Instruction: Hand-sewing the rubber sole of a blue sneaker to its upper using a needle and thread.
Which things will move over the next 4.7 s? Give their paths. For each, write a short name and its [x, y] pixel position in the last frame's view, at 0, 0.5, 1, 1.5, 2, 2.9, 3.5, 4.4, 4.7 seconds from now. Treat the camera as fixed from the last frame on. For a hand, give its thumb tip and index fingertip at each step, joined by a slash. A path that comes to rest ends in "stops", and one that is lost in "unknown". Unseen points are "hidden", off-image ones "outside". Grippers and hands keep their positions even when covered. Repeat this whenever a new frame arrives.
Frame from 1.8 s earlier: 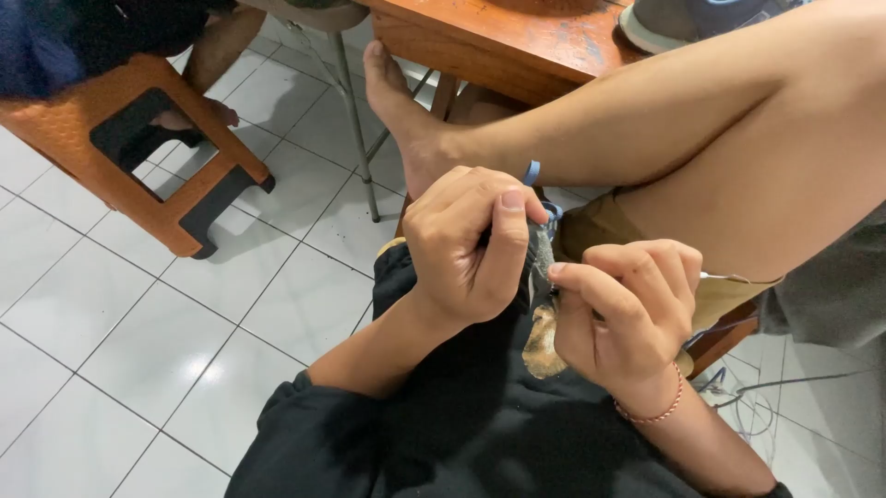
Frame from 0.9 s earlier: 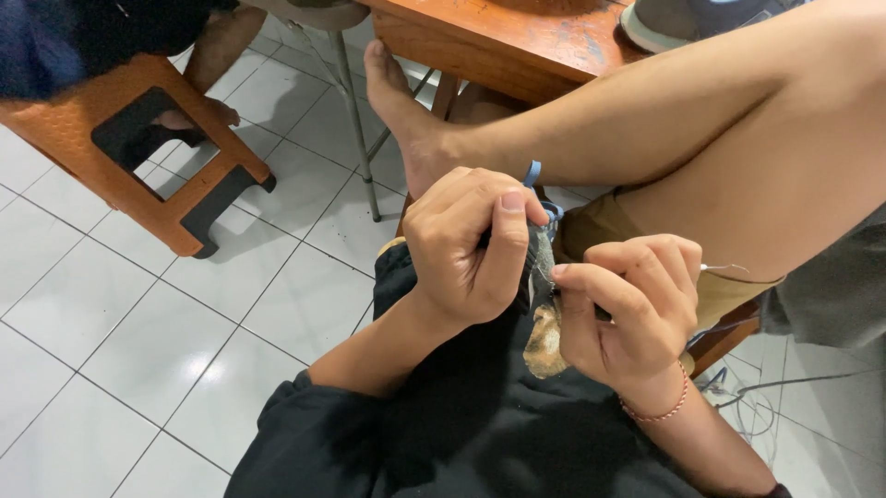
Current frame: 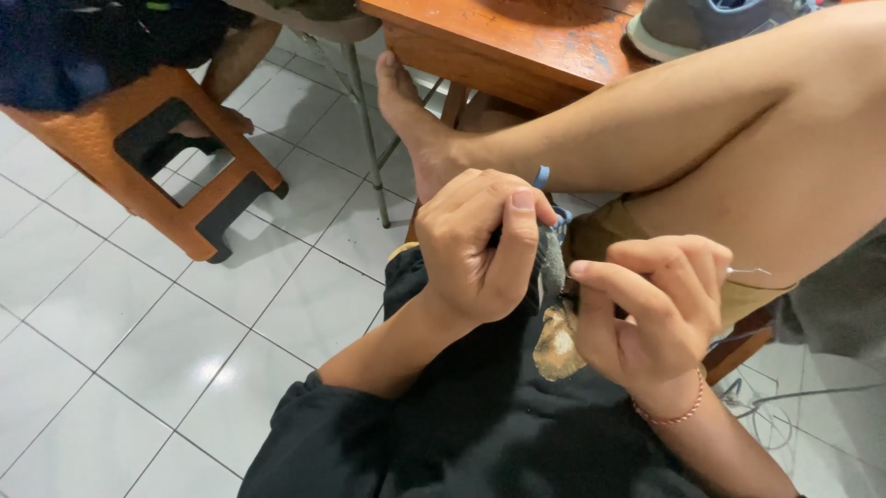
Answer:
metal hooked needle tool: [662, 275] [635, 271] [657, 273] [645, 272] [647, 272] stops
right hand: [607, 250]/[582, 266] [585, 283]/[564, 282] [605, 272]/[599, 272] [581, 265]/[576, 264] [572, 271]/[578, 260] [584, 269]/[580, 261] [580, 267]/[576, 265] [577, 274]/[581, 268] [578, 274]/[574, 264]

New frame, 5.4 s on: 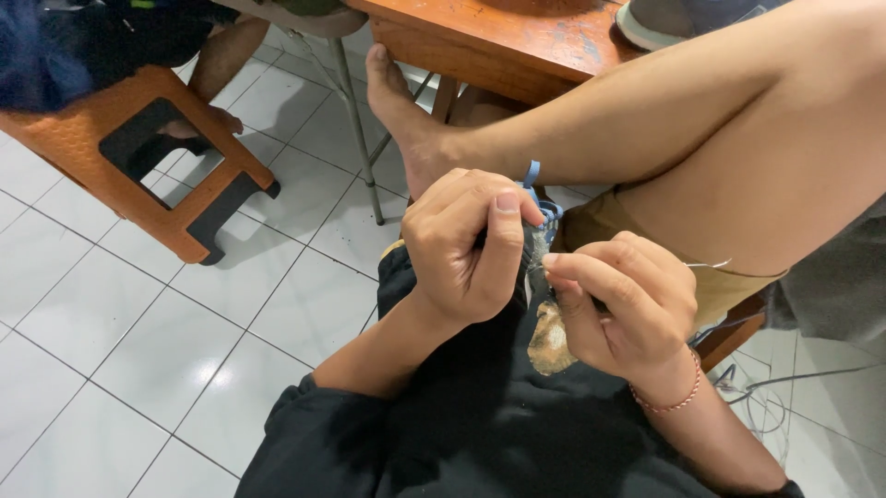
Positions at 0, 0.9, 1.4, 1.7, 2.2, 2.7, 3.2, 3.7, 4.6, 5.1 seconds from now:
metal hooked needle tool: [633, 267] [634, 268] [627, 270] [632, 270] [631, 273] [633, 274] [624, 276] [599, 278] [602, 280] [628, 276]

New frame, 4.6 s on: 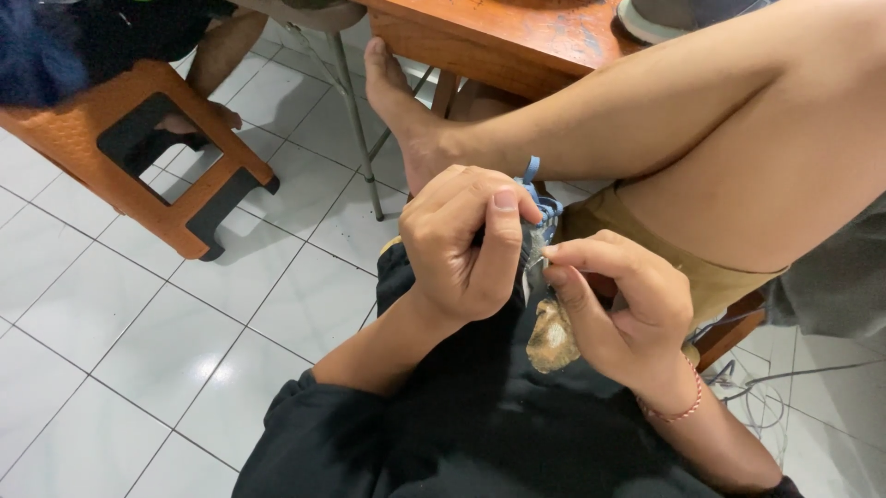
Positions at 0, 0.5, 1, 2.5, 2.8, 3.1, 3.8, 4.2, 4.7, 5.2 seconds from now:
metal hooked needle tool: [601, 277] [627, 273] [626, 271] [625, 270] [626, 272] [630, 273] stops

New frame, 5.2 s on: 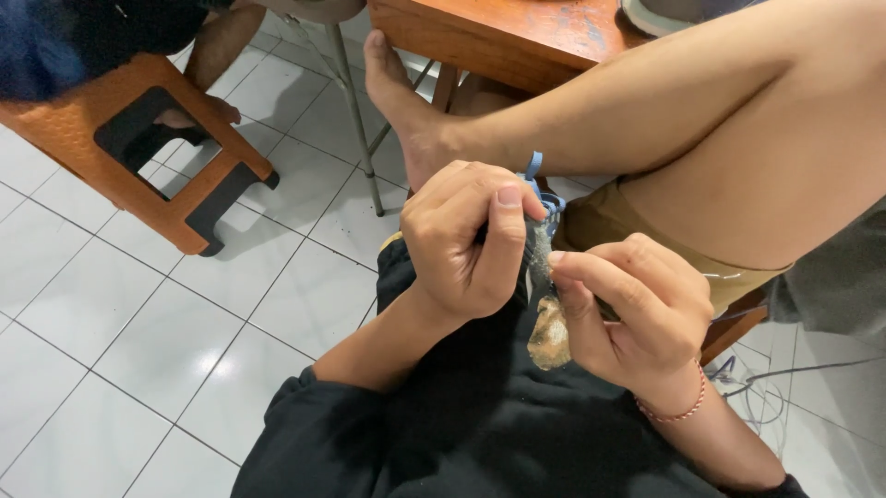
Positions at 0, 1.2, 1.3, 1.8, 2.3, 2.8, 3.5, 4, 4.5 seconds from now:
metal hooked needle tool: [638, 271] [620, 269] [625, 269] [633, 275] [627, 271] [632, 273] [637, 277] [625, 271] [628, 272]

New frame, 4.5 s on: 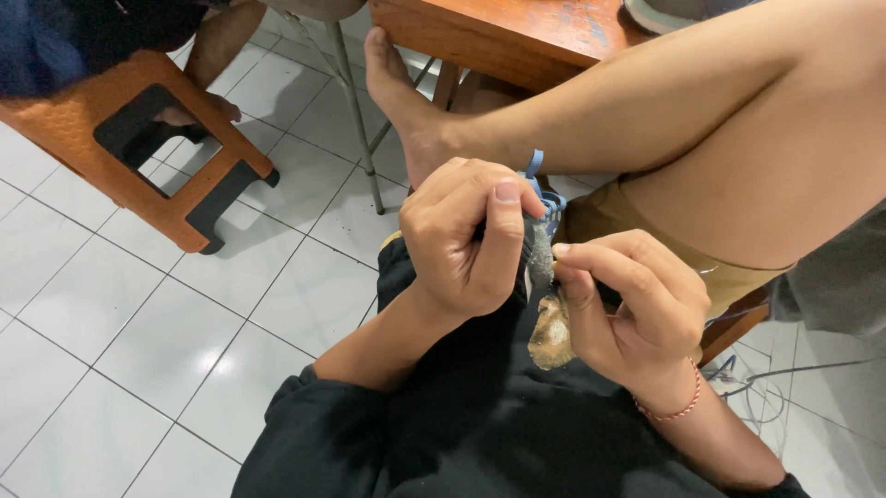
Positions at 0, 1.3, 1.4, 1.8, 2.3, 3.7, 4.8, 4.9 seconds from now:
metal hooked needle tool: [630, 270] [631, 255] [633, 257] [636, 253] [652, 264] stops
right hand: [570, 266]/[566, 254] [590, 275]/[604, 269] [577, 279]/[592, 271] [559, 285]/[561, 273] [559, 271]/[556, 264] [556, 276]/[560, 263] stops

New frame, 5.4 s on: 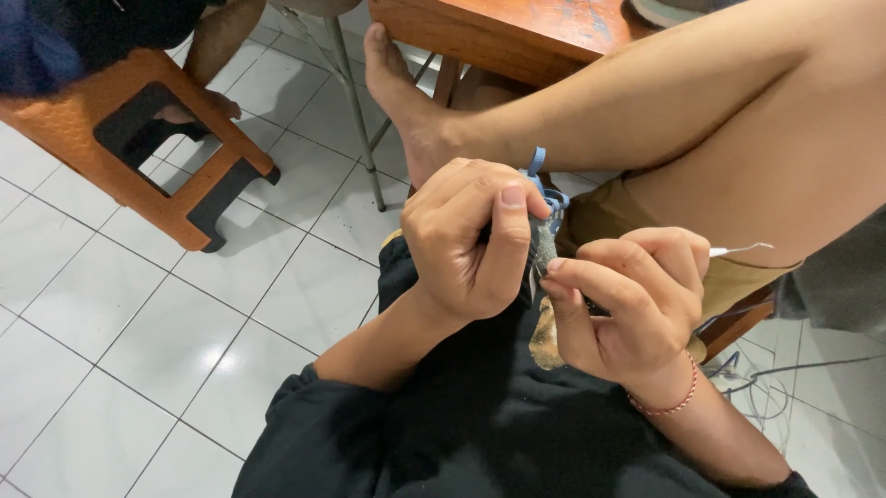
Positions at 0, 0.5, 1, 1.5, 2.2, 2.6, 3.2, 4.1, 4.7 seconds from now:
metal hooked needle tool: [653, 260] [656, 263] [642, 264] [609, 260] [638, 262] [648, 264] [646, 266] [650, 268] [640, 265]

